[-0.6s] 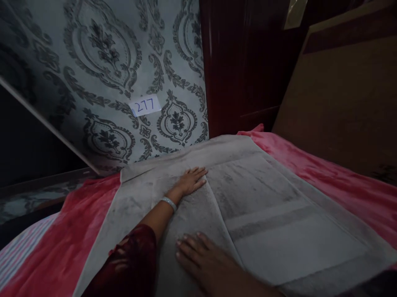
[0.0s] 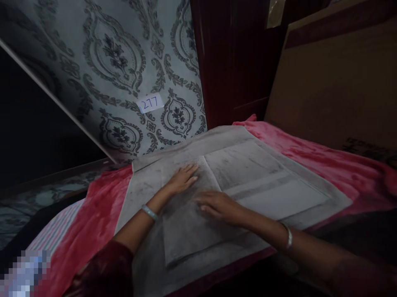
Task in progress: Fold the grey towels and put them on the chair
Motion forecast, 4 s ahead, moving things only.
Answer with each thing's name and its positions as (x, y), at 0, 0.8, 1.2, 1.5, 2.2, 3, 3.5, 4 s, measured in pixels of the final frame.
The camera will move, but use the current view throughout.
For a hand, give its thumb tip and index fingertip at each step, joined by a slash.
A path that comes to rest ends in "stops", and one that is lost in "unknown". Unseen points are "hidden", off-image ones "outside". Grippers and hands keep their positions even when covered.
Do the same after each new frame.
folded grey towel: (226, 196) (219, 199) (224, 193) (222, 193) (221, 193) (199, 194) (199, 205) (199, 203)
left hand: (196, 176)/(198, 165) (189, 180)/(190, 172) (211, 183)/(218, 176) (209, 182)/(214, 181) (211, 187)/(210, 173) (171, 168)/(187, 173) (176, 188)/(176, 178) unknown

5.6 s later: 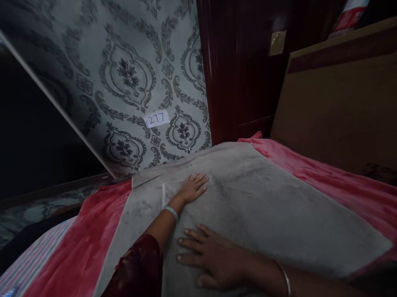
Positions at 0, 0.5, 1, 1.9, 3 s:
folded grey towel: (200, 229) (202, 232) (207, 234) (203, 232) (201, 238)
left hand: (206, 189)/(209, 179) (202, 183)/(205, 176) (211, 184)/(217, 180) (186, 194)/(190, 185) (175, 258)/(175, 237)
right hand: (197, 294)/(176, 262) outside/(174, 292) (207, 220)/(198, 203) (181, 282)/(164, 251) (213, 248)/(202, 228)

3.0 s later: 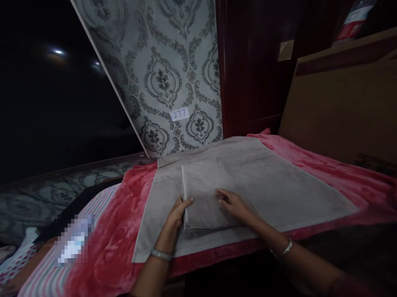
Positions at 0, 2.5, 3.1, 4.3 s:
folded grey towel: (211, 194) (217, 179) (219, 187) (205, 196)
left hand: (194, 199)/(193, 193) (187, 184)/(188, 181) (197, 180)/(189, 176) (177, 180)/(178, 177)
right hand: (219, 201)/(212, 190) (231, 161)/(229, 161) (235, 177)/(233, 170) (241, 193)/(238, 190)

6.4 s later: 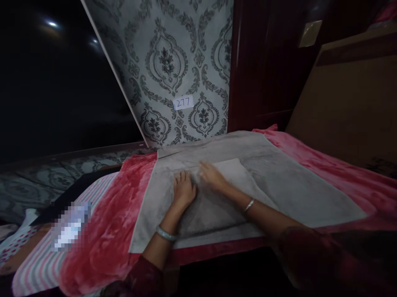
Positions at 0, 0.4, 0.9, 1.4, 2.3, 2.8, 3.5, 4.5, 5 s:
left hand: (193, 185)/(188, 173) (196, 190)/(191, 179) (197, 188)/(192, 178) (201, 210)/(200, 194) (192, 183)/(187, 174) (189, 183)/(187, 175) (186, 219)/(189, 203) (185, 191)/(186, 180) (177, 197)/(177, 187)
right hand: (205, 173)/(201, 164) (212, 174)/(212, 165) (235, 169)/(236, 161) (229, 204)/(228, 188) (203, 179)/(201, 170) (234, 170)/(236, 163) (235, 205)/(234, 190) (217, 174)/(217, 165) (248, 183)/(247, 170)

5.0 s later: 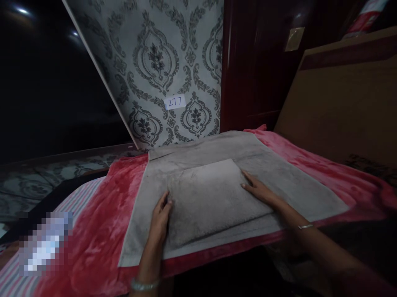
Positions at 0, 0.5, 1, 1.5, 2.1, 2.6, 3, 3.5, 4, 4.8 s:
folded grey towel: (211, 200) (213, 197) (209, 200) (211, 199) (213, 182) (211, 196) (209, 199) (256, 181) hidden hidden
left hand: (170, 201)/(170, 191) (182, 239)/(182, 239) (196, 235)/(195, 243) (197, 233)/(196, 239) (164, 182)/(162, 181) (185, 183)/(183, 182) (187, 187)/(177, 176) (233, 154)/(215, 137) outside outside
right hand: (241, 183)/(239, 170) (230, 182)/(227, 165) (199, 175)/(196, 169) (198, 177)/(201, 175) (216, 145)/(217, 145) (225, 174)/(225, 178) (226, 180)/(223, 169) (315, 177)/(306, 151) unknown

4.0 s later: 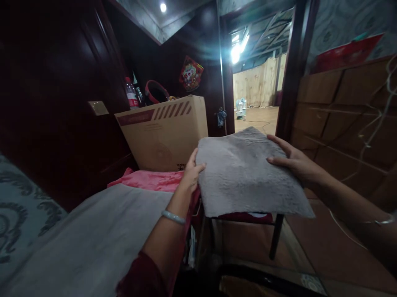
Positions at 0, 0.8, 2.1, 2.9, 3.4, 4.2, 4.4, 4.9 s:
folded grey towel: (247, 173) (252, 183) (251, 188) hidden hidden hidden hidden hidden
left hand: (206, 166)/(198, 149) (217, 171)/(216, 160) (218, 201)/(215, 176) outside unknown
right hand: (263, 159)/(262, 138) (278, 171)/(277, 158) unknown

